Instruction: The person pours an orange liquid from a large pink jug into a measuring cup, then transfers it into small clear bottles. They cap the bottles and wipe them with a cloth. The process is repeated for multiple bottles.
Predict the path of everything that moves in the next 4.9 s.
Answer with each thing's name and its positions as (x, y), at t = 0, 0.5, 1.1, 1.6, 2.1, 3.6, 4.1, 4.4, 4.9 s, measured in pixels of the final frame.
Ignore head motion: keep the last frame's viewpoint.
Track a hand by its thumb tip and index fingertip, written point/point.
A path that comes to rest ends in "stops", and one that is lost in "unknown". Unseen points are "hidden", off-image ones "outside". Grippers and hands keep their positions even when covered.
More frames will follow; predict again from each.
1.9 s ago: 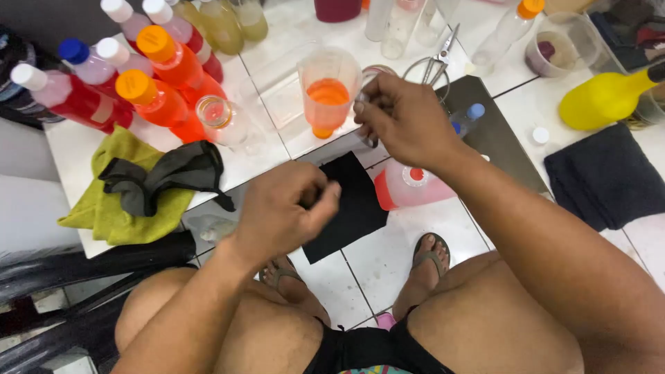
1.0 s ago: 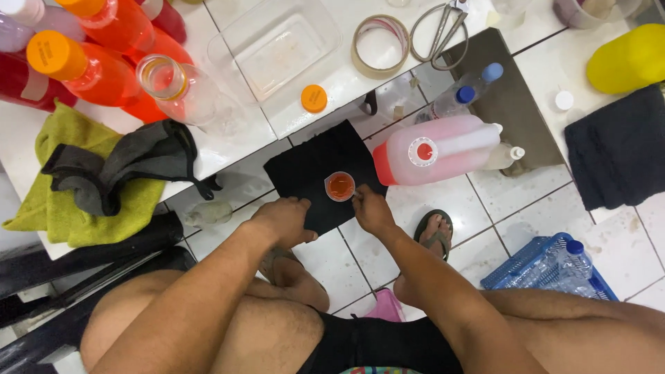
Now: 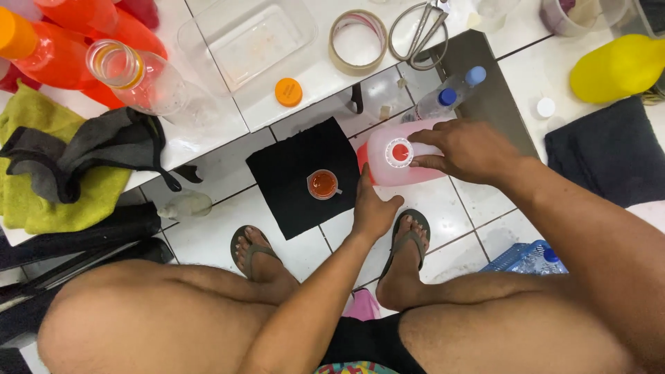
large pink plastic jug: (407, 155) (389, 172) (409, 188) (408, 186) (409, 186) (420, 189) (402, 192) (384, 195) (382, 183)
left hand: (399, 201)/(366, 167) (396, 211)/(368, 174) (409, 223)/(393, 193) (399, 228)/(392, 198) (394, 228)/(392, 203) (393, 233)/(393, 205) (382, 233)/(378, 202) (378, 231)/(371, 201) (376, 221)/(361, 193)
right hand: (416, 157)/(414, 139) (383, 177)/(388, 162) (379, 192)/(391, 188) (361, 194)/(374, 193) (354, 187)/(363, 194) (352, 186)/(362, 196) (351, 189)/(365, 192) (343, 194)/(361, 186) (362, 191)/(378, 174)

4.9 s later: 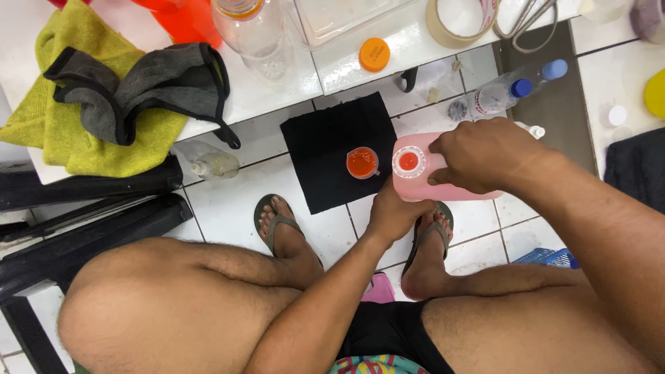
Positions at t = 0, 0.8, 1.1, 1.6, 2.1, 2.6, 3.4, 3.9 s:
clear plastic measuring cup: (362, 162) (362, 162) (362, 162) (363, 163) (355, 160) (354, 158) (432, 51) outside
large pink plastic jug: (436, 168) (456, 131) stops
clear uncapped plastic bottle: (255, 31) (255, 31) (255, 31) (255, 31) (255, 31) (255, 31) outside outside
left hand: (435, 208)/(416, 176) (467, 168)/(411, 136) (444, 187)/(407, 150) (368, 180)/(358, 160) (353, 203)/(340, 175) (335, 114)/(269, 118) outside outside
right hand: (433, 175)/(448, 160) (486, 137)/(476, 115) (506, 137)/(503, 108) (383, 174)/(382, 169) (373, 163)/(370, 171) (377, 160)/(376, 175) (536, 4)/(509, 73) outside

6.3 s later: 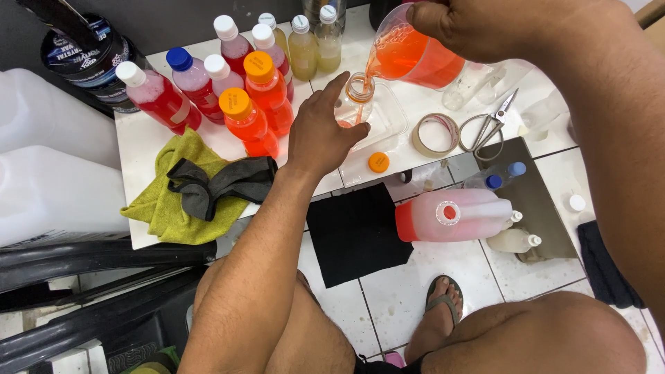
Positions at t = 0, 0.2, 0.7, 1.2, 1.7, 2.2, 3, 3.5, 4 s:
clear plastic measuring cup: hidden hidden hidden (411, 56) (404, 53) (406, 49) (399, 49) (392, 47) (386, 43)

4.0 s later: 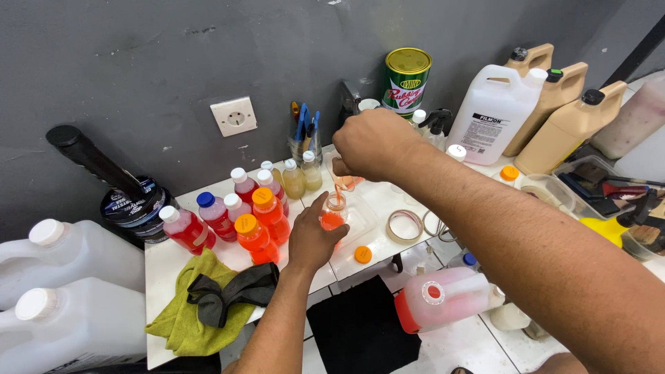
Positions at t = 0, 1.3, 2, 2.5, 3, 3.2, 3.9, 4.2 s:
clear plastic measuring cup: (344, 175) (336, 178) (334, 155) (334, 151) (340, 179) (347, 177) (352, 165) (356, 175)
left hand: (346, 230)/(325, 196) (345, 229)/(325, 195) (345, 229)/(324, 196) (345, 227)/(324, 194) (344, 231)/(318, 196) (345, 232)/(316, 195) (347, 236)/(312, 193) (339, 241)/(306, 199)
right hand: (342, 158)/(360, 158) (334, 179)/(338, 172) (340, 183)/(335, 174) (341, 181)/(336, 170) (344, 174)/(359, 168) (350, 168)/(368, 167) (360, 157)/(386, 167) (369, 162)/(379, 180)

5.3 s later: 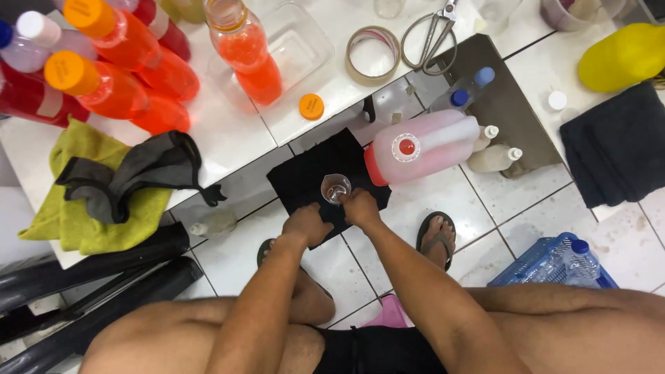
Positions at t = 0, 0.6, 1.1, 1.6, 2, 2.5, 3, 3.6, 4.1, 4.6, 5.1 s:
large pink plastic jug: (421, 149) (421, 149) (415, 149) (405, 180) (435, 195) (434, 196) (437, 202) (443, 200) (437, 200) (422, 198) (403, 199)
left hand: (331, 224)/(315, 209) (375, 224)/(359, 213) (391, 173)/(375, 140) (366, 178)/(379, 176) (377, 191)/(399, 191) (376, 198)/(404, 200) (378, 200)/(409, 203) (380, 200)/(410, 204) (381, 199)/(411, 204) (371, 200)/(401, 204) (363, 198)/(386, 196)
right hand: (341, 197)/(346, 203) (390, 209)/(399, 203) (422, 155)/(424, 133) (392, 184)/(390, 167) (388, 200)/(400, 193) (376, 198)/(388, 204) (373, 201)/(389, 207) (378, 200)/(389, 201) (378, 204)/(386, 202) (367, 198)/(381, 204) (369, 196)/(381, 195)

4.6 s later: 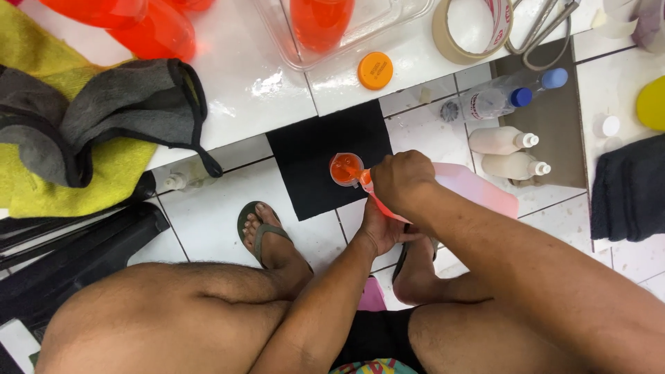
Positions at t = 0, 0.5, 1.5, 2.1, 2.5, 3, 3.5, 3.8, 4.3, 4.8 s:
clear plastic measuring cup: (346, 169) (346, 169) (346, 169) (349, 165) (351, 162) (349, 172) (374, 189) (425, 128) outside outside
large pink plastic jug: (445, 194) (428, 193) (443, 133) (451, 137) stops
clear uncapped plastic bottle: (321, 18) (321, 18) (321, 18) (321, 18) (321, 18) (321, 18) (321, 18) (321, 18) outside outside
left hand: (385, 181)/(413, 191) (381, 180)/(403, 181) (394, 134)/(379, 138) (379, 150)/(372, 145) (343, 151)/(340, 142) (340, 145)/(337, 158) (383, 176)/(344, 151) (359, 55)/outside outside outside
right hand: (387, 182)/(400, 191) (396, 184)/(407, 184) (460, 142)/(458, 115) (403, 185)/(404, 183) (356, 172)/(358, 175) (364, 173)/(353, 184) (404, 179)/(397, 194) (486, 102)/(466, 128) outside outside

